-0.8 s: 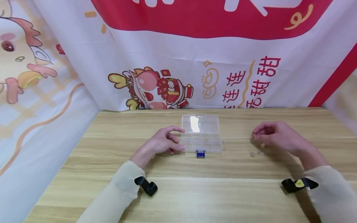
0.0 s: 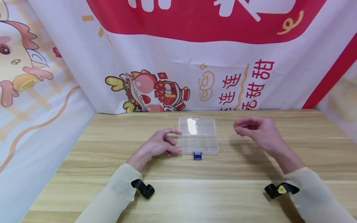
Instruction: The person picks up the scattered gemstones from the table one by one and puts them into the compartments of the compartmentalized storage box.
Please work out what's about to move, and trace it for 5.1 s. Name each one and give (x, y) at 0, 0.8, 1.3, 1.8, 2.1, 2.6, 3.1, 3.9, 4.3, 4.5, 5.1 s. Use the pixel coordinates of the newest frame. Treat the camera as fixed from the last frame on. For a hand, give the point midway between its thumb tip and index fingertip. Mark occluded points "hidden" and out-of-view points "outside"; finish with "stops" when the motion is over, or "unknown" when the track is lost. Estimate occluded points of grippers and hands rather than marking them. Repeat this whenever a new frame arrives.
small round amber gemstone: (235, 126) (230, 128) (223, 128) (209, 127) (200, 127) (189, 129) (188, 134) (187, 139) stops
right hand: (232, 126) (227, 129) (220, 128) (206, 127) (198, 128) (186, 130) (185, 134) (183, 139) stops

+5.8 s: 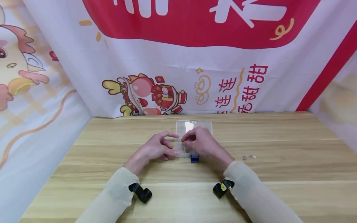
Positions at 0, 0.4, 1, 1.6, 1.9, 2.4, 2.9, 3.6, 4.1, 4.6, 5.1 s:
right hand: (179, 143) (180, 143) (180, 143) (179, 143) (179, 143) (179, 143) (180, 142) (190, 135) (223, 137) (243, 148) (251, 156)

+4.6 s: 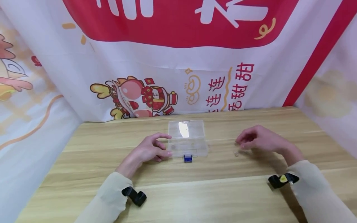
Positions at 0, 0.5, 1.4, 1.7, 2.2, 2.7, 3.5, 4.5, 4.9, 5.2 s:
small shiny pale gemstone: (245, 153) (245, 153) (244, 152) (244, 152) (242, 149) (239, 140) (225, 136) (207, 139) (208, 141) (206, 143)
right hand: (234, 145) (242, 152) (241, 152) (240, 152) (239, 150) (236, 140) (221, 136) (205, 138) (205, 141) (205, 143)

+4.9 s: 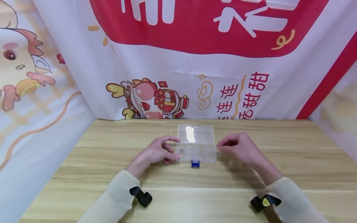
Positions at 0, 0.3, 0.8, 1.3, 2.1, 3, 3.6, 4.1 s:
small shiny pale gemstone: (218, 147) (216, 149) (215, 151) (214, 151) (212, 155) stops
right hand: (215, 147) (214, 149) (213, 151) (213, 151) (210, 154) (210, 153) (210, 154) (214, 151)

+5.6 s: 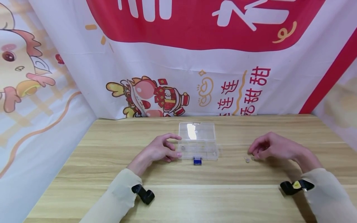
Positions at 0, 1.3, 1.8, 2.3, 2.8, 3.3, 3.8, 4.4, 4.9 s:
tiny clear gemstone: (253, 158) (241, 147) (233, 143) (226, 141) (222, 141) (218, 143) (213, 145) (207, 149) (206, 152)
right hand: (248, 154) (238, 148) (230, 143) (224, 142) (221, 142) (216, 144) (211, 146) (206, 150) (204, 152)

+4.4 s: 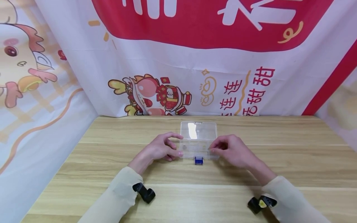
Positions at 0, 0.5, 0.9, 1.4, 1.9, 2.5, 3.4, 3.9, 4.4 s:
right hand: (208, 150) (206, 152) (205, 153) (205, 152) (205, 152) (205, 153) (213, 145) (238, 141) (244, 154)

